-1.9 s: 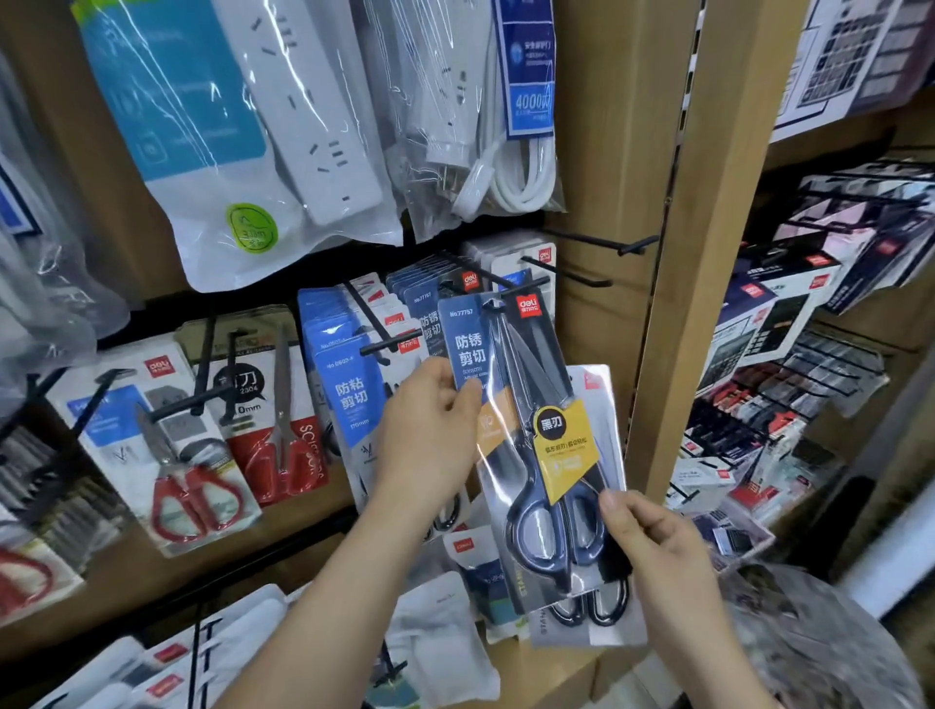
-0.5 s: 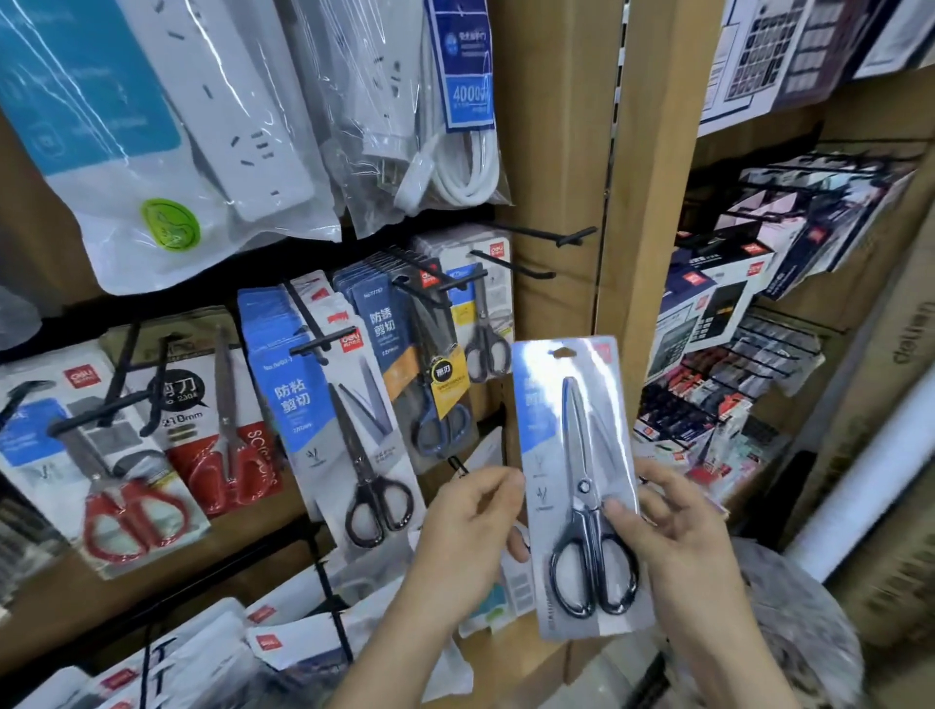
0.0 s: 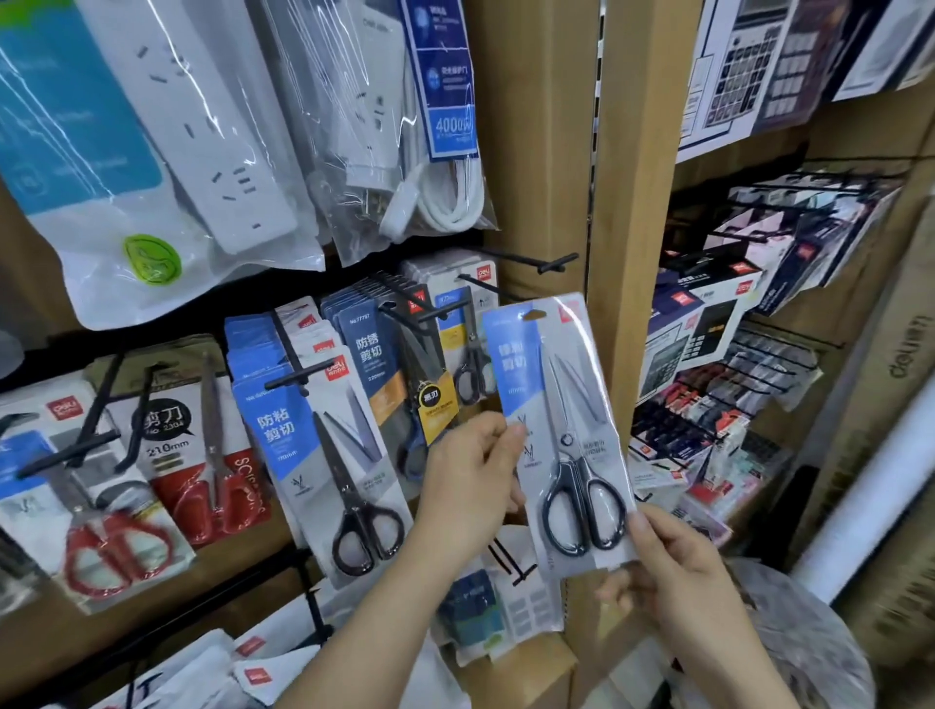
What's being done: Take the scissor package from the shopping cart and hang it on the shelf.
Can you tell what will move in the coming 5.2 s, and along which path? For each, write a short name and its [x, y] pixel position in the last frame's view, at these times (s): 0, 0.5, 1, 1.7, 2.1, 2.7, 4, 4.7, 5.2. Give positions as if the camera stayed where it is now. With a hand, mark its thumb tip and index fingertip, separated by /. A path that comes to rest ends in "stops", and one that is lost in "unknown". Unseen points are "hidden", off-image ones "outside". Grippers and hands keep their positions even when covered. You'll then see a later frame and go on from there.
blue-white package of dark-handled scissors: [562, 436] [548, 405] [491, 361] [476, 337] stops
dark blue scissor package with yellow label: hidden hidden hidden hidden outside outside outside outside [617, 707]
left hand: [515, 422]/[513, 459] [513, 396]/[503, 360] [478, 449]/[478, 392] outside outside outside outside outside outside
right hand: [629, 515]/[599, 527] [616, 457]/[600, 445] [538, 442]/[540, 415] outside outside outside outside outside outside

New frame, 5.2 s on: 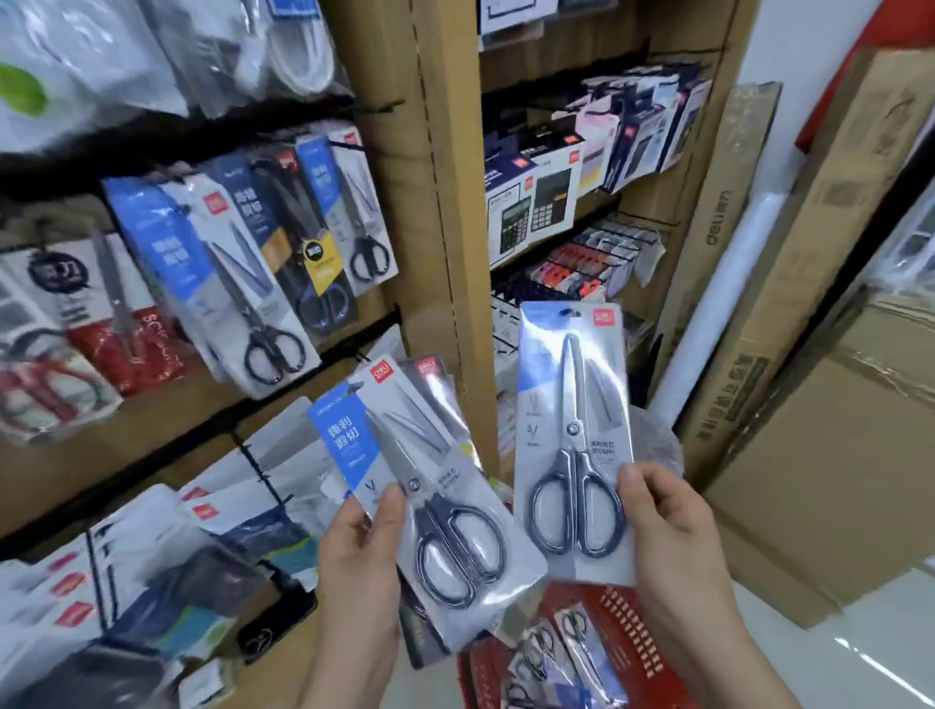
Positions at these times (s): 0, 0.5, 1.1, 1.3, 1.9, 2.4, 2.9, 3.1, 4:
blue-white package of grey-handled scissors: [574, 439] [293, 452] [288, 367] [373, 304] [406, 241] [363, 208] [351, 201] stops
dark blue scissor package with yellow label: [443, 398] [203, 401] [268, 303] [286, 275] [332, 205] [318, 218] [360, 273] [370, 279] [418, 318]
package of red-handled scissors: [431, 518] [241, 548] [196, 342] [255, 300] [378, 349] [362, 360] [388, 367] [393, 371] hidden
blue-white package of navy-handled scissors: [427, 504] [153, 516] [246, 422] [309, 358] [322, 318] [301, 325] [320, 325] [324, 324] [265, 381]
left hand: [397, 488]/[412, 478] [133, 480]/[129, 475] [252, 367]/[263, 342] [307, 322]/[321, 297] [303, 303]/[316, 274] [284, 322]/[286, 280] [294, 313]/[278, 266] [299, 308]/[267, 266] [248, 384]/[267, 339]
right hand: [615, 454]/[600, 490] [330, 472]/[309, 486] [300, 386]/[336, 341] [385, 334]/[420, 292] [422, 258]/[437, 224] [390, 231]/[398, 208] [357, 332]/[373, 272] [364, 311]/[388, 277] [448, 312]/[436, 302]

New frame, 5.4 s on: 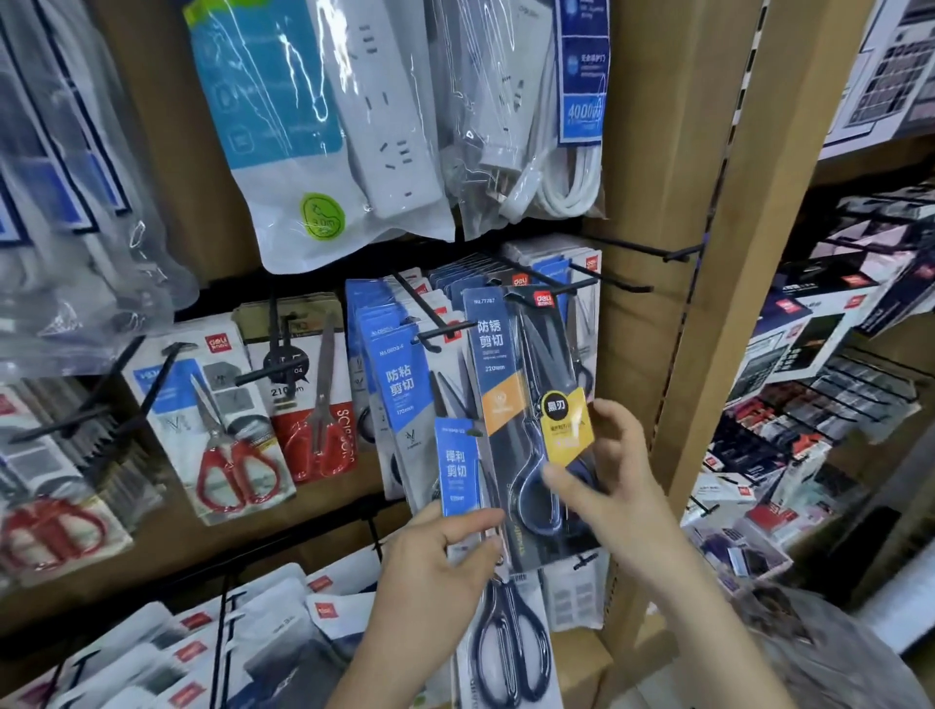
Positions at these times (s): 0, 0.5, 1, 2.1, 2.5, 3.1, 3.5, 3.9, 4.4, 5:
dark blue scissor package with yellow label: [533, 424] [515, 385] [519, 370] stops
package of red-handled scissors: hidden hidden outside outside outside outside outside outside [29, 489] [13, 489]
blue-white package of navy-handled scissors: [489, 585] [448, 592] [336, 680] outside outside outside outside outside outside outside
left hand: [499, 534]/[515, 519] [442, 567]/[470, 541] [301, 614]/[251, 528] outside outside outside outside outside outside outside
right hand: [542, 466]/[581, 403] [526, 458]/[566, 387] [427, 678]/[404, 678] outside outside outside outside outside outside/[17, 533] outside

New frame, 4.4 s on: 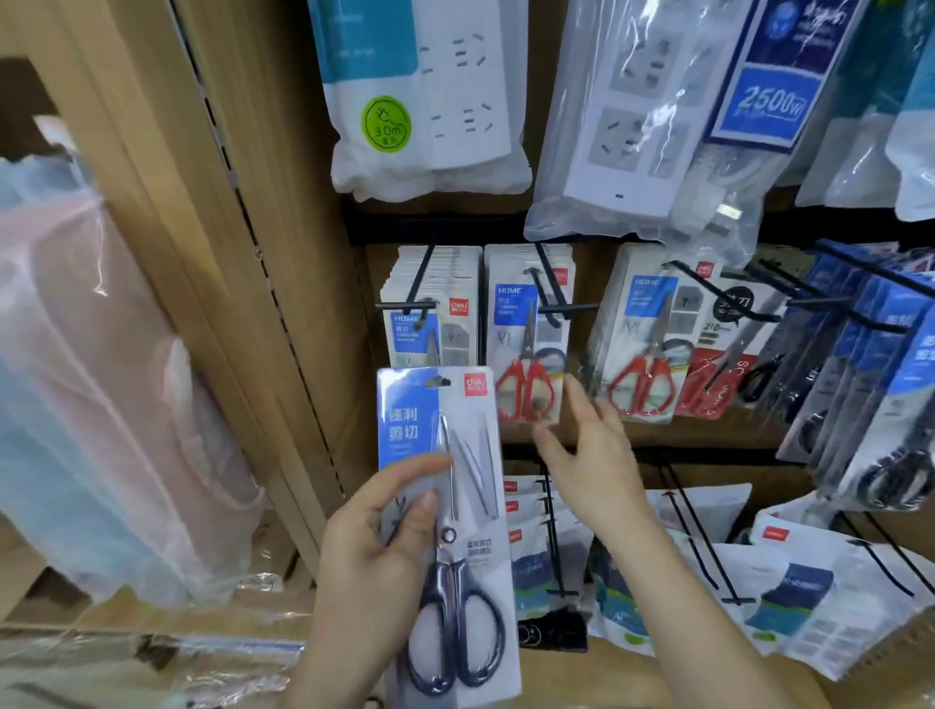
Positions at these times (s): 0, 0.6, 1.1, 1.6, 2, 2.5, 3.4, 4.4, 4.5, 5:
blue-white package of navy-handled scissors: [446, 534] [684, 567] outside outside outside [913, 409] stops
left hand: [432, 494]/[460, 469] [625, 457]/[640, 433] outside outside [932, 417]/outside [914, 440]/[911, 411] outside outside outside outside
right hand: [536, 423]/[557, 372] [792, 707]/[737, 671] outside outside outside outside outside outside outside outside

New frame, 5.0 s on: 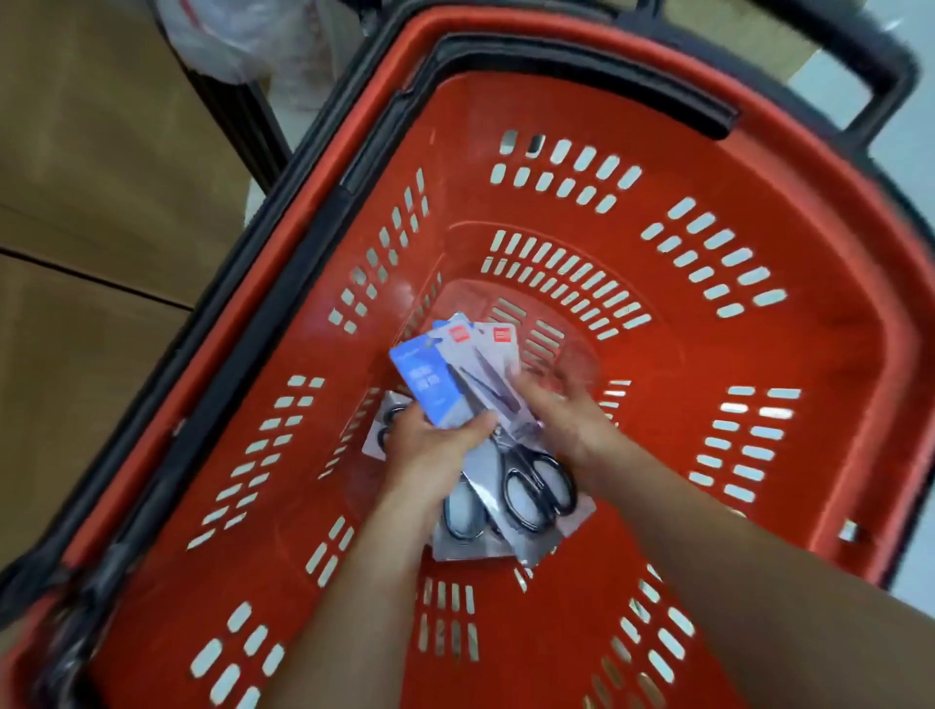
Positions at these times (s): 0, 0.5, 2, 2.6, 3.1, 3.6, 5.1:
blue-white package of black scissors: [489, 439] [619, 446] hidden hidden hidden hidden hidden
left hand: [492, 421]/[485, 411] [451, 453]/[464, 397] unknown
right hand: [496, 370]/[522, 364] [604, 434]/[656, 374] unknown

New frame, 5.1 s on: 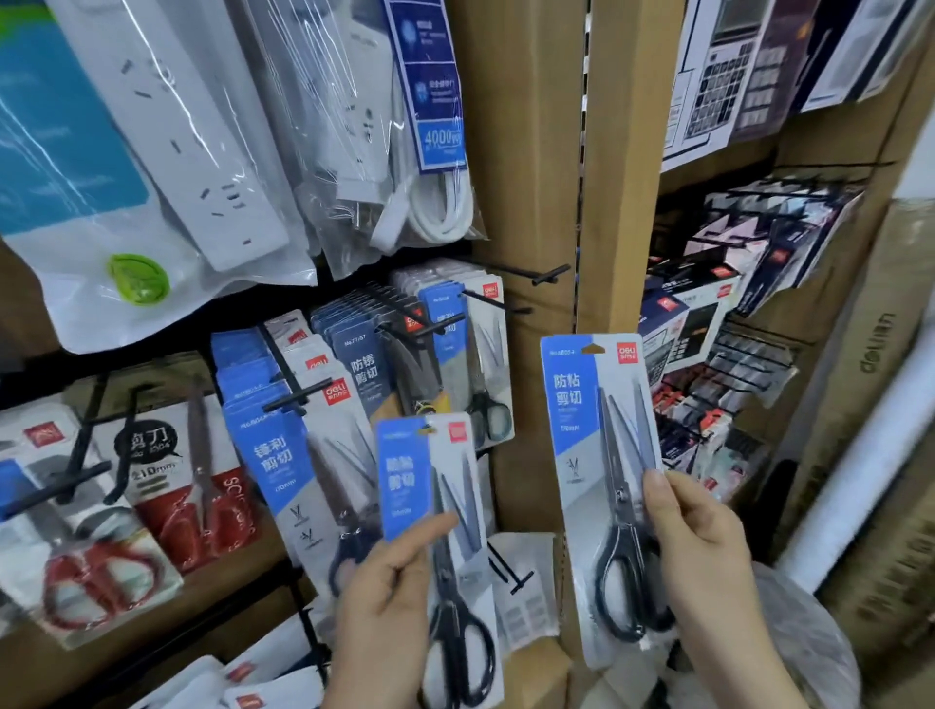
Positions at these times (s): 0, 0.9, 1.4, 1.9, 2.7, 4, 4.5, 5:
blue-white package of black scissors: [611, 494] [532, 417] [491, 375] [472, 350] [472, 350] hidden hidden hidden
blue-white package of black scissors: [438, 563] [509, 576] [444, 573] [468, 545] [554, 428] [490, 373] [475, 357] hidden
left hand: [420, 544]/[465, 522] [526, 524]/[535, 534] [433, 574]/[471, 557] [450, 528]/[423, 451] [493, 345]/[515, 361] [474, 419]/[476, 412] [504, 486]/[528, 472] outside
right hand: [647, 464]/[637, 511] [560, 444]/[550, 427] [520, 432]/[527, 380] [515, 635]/[497, 618] [603, 492]/[586, 500] [538, 432]/[537, 397] [641, 593]/[623, 581] outside

